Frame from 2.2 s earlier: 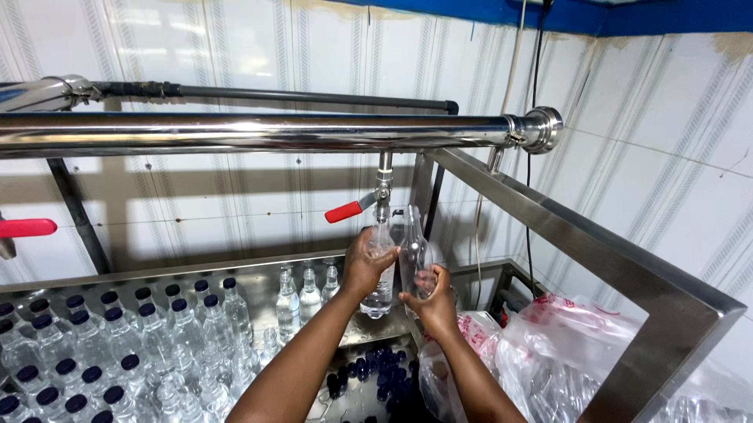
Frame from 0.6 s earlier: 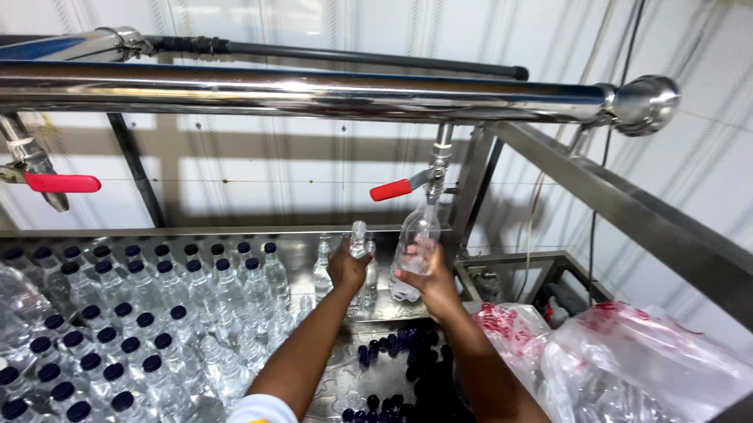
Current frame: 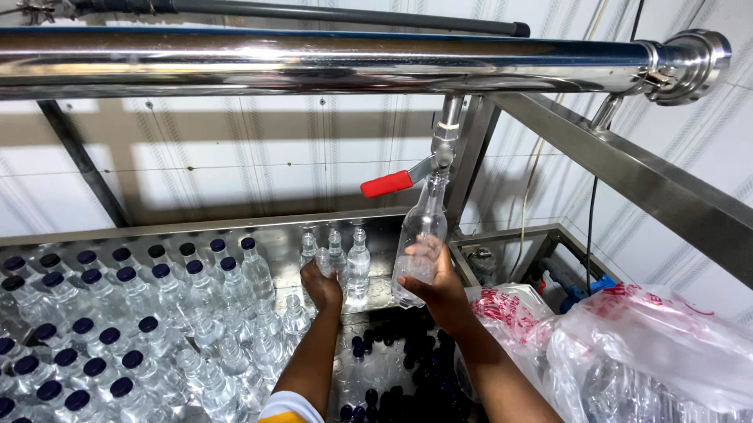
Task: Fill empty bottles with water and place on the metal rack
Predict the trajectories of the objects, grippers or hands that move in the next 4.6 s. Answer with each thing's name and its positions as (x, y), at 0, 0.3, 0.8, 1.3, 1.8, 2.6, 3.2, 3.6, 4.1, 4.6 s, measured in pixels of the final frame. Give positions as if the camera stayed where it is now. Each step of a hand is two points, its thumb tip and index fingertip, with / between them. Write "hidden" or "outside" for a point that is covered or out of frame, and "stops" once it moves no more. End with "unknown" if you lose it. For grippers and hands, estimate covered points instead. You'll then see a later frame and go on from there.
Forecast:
clear plastic bottle: (420, 243) (423, 239) (412, 248) (407, 263) (405, 255) (411, 256) (409, 256) (405, 257) (373, 257) (384, 248)
clear plastic bottle: hidden hidden hidden hidden outside outside (454, 263) (448, 258) (426, 246) (440, 248)
left hand: (335, 271)/(317, 260) (348, 290)/(310, 279) (432, 235)/(425, 213) (429, 230)/(425, 229) (422, 231)/(410, 214) (437, 241)/(416, 211) (435, 245)/(419, 217) (435, 251)/(406, 215) (404, 265)/(374, 235) (410, 259)/(379, 227)
right hand: (397, 279)/(421, 240) (397, 275)/(422, 236) (423, 314)/(457, 256) outside outside outside (448, 281)/(475, 239) (430, 280)/(461, 244) (414, 263)/(438, 230) (428, 269)/(455, 235)

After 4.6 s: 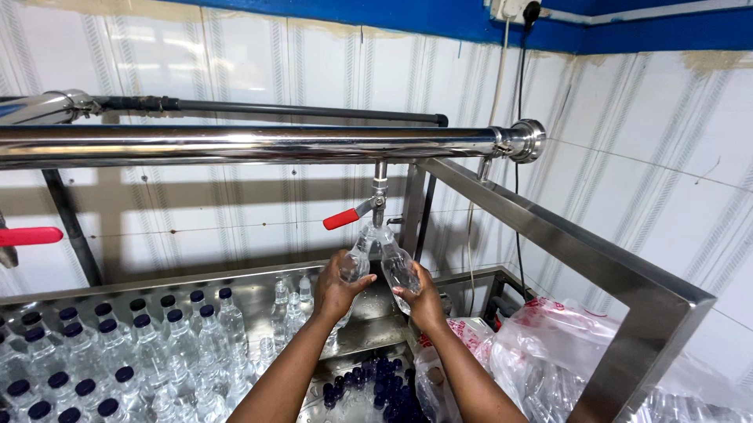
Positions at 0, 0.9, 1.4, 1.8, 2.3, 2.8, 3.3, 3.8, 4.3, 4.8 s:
clear plastic bottle: (354, 270) (322, 309) (319, 315) (311, 317) stops
clear plastic bottle: (399, 270) (335, 243) (325, 237) (348, 244) (403, 281) (415, 281) (404, 284) (362, 288) (335, 279) (338, 282)
clear plastic bottle: hidden hidden hidden hidden hidden outside outside (483, 326) (416, 281) (406, 275)
left hand: (374, 275)/(350, 255) (340, 321)/(313, 316) (331, 338)/(316, 342) (339, 326)/(327, 334) (383, 266)/(371, 250) (383, 259)/(371, 249) (389, 262)/(370, 251) (390, 263)/(376, 249) (389, 261)/(372, 251) (380, 271)/(361, 259)
right hand: (391, 288)/(409, 260) (390, 278)/(389, 266) (387, 280)/(378, 271) (385, 274)/(376, 272) (428, 328)/(439, 286) outside outside (482, 373)/(472, 327) (423, 291)/(418, 285) (390, 300)/(415, 273)

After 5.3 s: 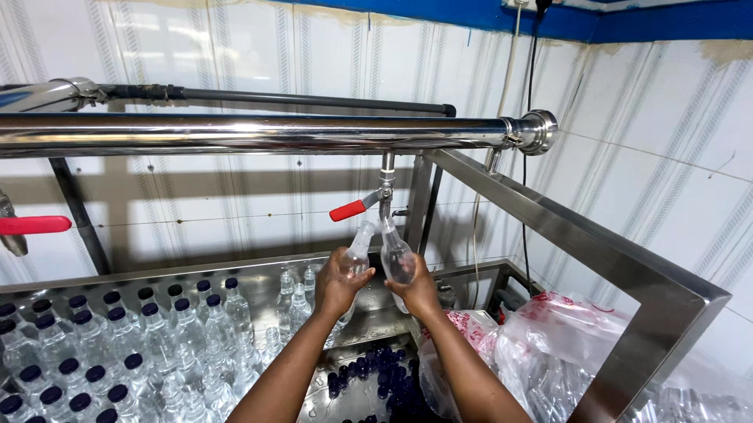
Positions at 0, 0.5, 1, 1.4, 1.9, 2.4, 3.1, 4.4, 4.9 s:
clear plastic bottle: (352, 268) (362, 273) (358, 304) stops
clear plastic bottle: (398, 262) (396, 254) (382, 263) (382, 264) (382, 264) (383, 263) (384, 274) (382, 275) (376, 268)
clear plastic bottle: hidden hidden hidden hidden hidden hidden hidden (449, 324) (398, 306)
left hand: (377, 270)/(354, 253) (378, 279)/(355, 269) (362, 297)/(349, 294) (370, 302)/(341, 298) (359, 327)/(348, 332) (372, 317)/(372, 323) (404, 266)/(380, 249) (374, 250)/(376, 245) (398, 275)/(380, 244)
right hand: (385, 281)/(405, 255) (379, 276)/(400, 248) (367, 275)/(384, 247) (368, 278)/(383, 250) (366, 276)/(382, 250) (369, 275)/(384, 249) (480, 357)/(499, 309) (429, 346)/(436, 302) (386, 313)/(398, 275)

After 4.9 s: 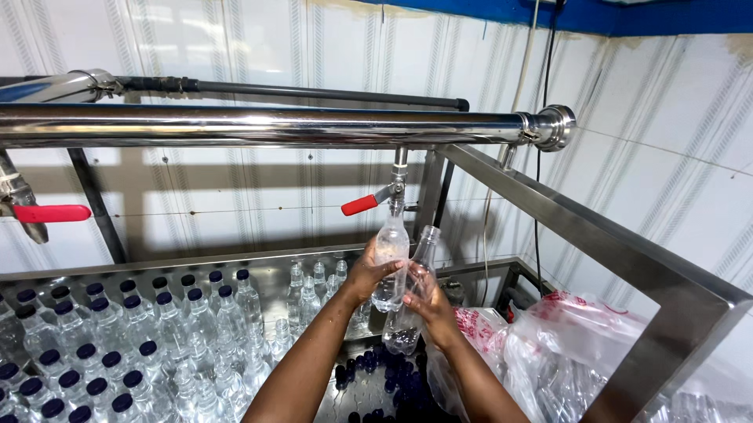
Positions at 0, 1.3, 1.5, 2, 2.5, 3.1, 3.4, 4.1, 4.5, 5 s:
clear plastic bottle: (389, 258) (358, 280) (324, 312) (293, 362) (289, 364) hidden hidden hidden hidden hidden
clear plastic bottle: (411, 296) (404, 263) (389, 268) (397, 268) (400, 263) (393, 275) (395, 271) (383, 283) (385, 272) (392, 263)
left hand: (410, 266)/(393, 235) (377, 300)/(350, 265) (346, 339)/(311, 312) (322, 377)/(285, 371) (305, 386)/(284, 396) (355, 262)/(359, 262) (422, 258)/(391, 237) (401, 254)/(398, 253) (408, 250)/(378, 237) (415, 255)/(388, 238)
right hand: (399, 302)/(411, 266) (386, 271)/(410, 237) (371, 261)/(390, 239) (382, 266)/(398, 245) (384, 266)/(399, 245) (377, 269)/(398, 244) (442, 336)/(461, 284) outside outside outside

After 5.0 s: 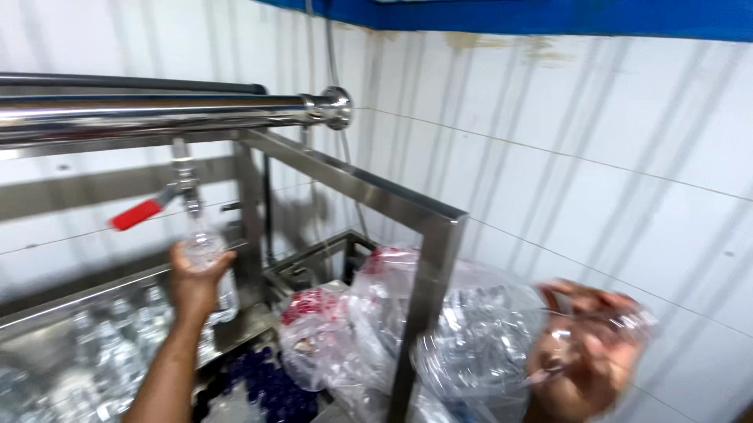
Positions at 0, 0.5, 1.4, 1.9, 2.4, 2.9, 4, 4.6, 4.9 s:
clear plastic bottle: (209, 270) (151, 280) (109, 288) (96, 315) outside outside stops
clear plastic bottle: (529, 347) (252, 273) (221, 267) (203, 265) (191, 276) (202, 276) (197, 273) (198, 282) (200, 286)
left hand: (232, 254)/(196, 244) (223, 255)/(185, 242) (186, 286)/(141, 264) (179, 317)/(130, 306) outside outside (177, 263)/(193, 258) (203, 284)/(208, 257) (209, 280)/(212, 261)
right hand: (583, 344)/(615, 303) (249, 226)/(267, 207) (195, 244)/(201, 217) (190, 236)/(194, 211) (166, 278)/(191, 233) (174, 288)/(198, 251) (196, 274)/(201, 251) (491, 396)/(453, 366) (495, 390)/(472, 373)

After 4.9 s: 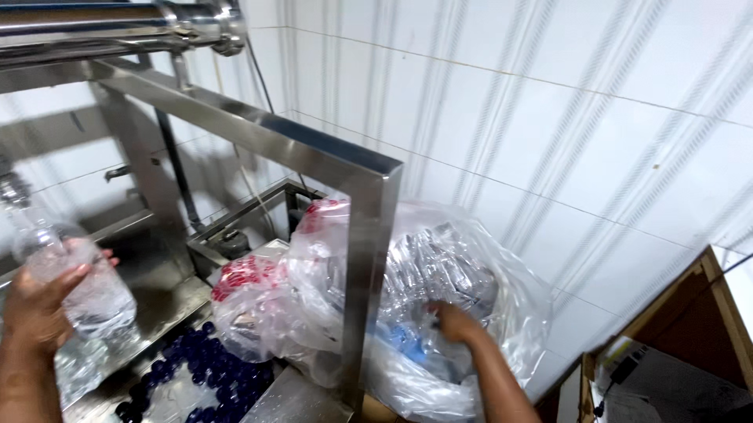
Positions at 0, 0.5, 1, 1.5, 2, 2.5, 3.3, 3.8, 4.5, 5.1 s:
clear plastic bottle: (77, 280) (72, 279) (79, 269) (64, 268) (11, 291) (24, 282) outside outside hidden hidden
clear plastic bottle: (438, 323) (461, 303) (317, 335) (167, 234) (106, 239) (125, 236) (78, 270) (70, 273) (98, 265) (102, 269)
left hand: (88, 270)/(89, 245) (70, 318)/(90, 265) (100, 266)/(80, 243) (104, 260)/(65, 243) (68, 302)/(9, 289) (76, 292)/(17, 282) outside outside outside (134, 242)/(84, 227)
right hand: (442, 323)/(421, 311) (453, 310)/(450, 285) (318, 348)/(295, 355) (143, 280)/(179, 212) (88, 274)/(100, 210) (113, 270)/(122, 214) (45, 292)/(70, 244) (41, 300)/(62, 250) (66, 285)/(85, 237) (120, 283)/(127, 228)

